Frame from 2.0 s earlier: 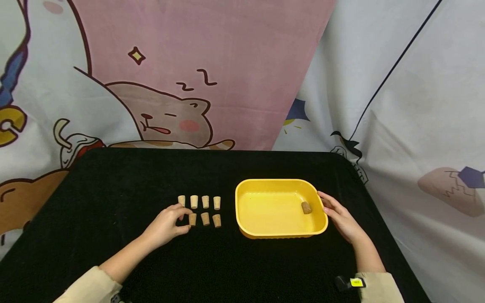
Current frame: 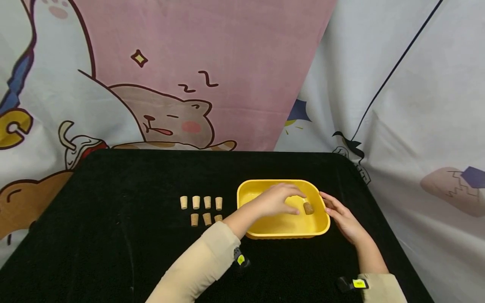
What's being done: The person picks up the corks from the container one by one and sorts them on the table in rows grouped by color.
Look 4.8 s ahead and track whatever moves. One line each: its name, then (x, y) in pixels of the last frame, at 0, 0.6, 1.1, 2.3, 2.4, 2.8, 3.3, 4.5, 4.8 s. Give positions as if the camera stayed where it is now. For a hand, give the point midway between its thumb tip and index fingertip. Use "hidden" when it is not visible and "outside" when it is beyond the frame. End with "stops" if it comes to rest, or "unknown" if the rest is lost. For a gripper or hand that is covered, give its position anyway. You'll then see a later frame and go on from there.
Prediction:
dark brown cork: (308, 208) (308, 208) (308, 208) (305, 212) (304, 211) (307, 204) (306, 194) (255, 192) (228, 195)
left hand: (308, 205) (310, 207) (312, 208) (309, 213) (309, 211) (310, 206) (310, 197) (259, 198) (233, 200)

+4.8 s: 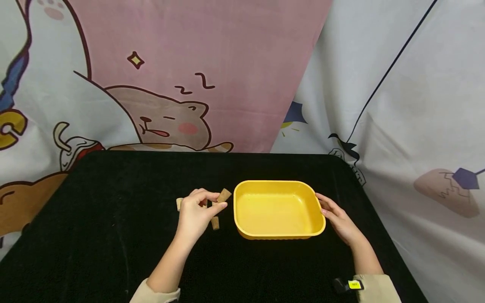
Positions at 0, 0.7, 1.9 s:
dark brown cork: (224, 196) (183, 209) (178, 219)
left hand: (229, 202) (187, 214) (182, 226)

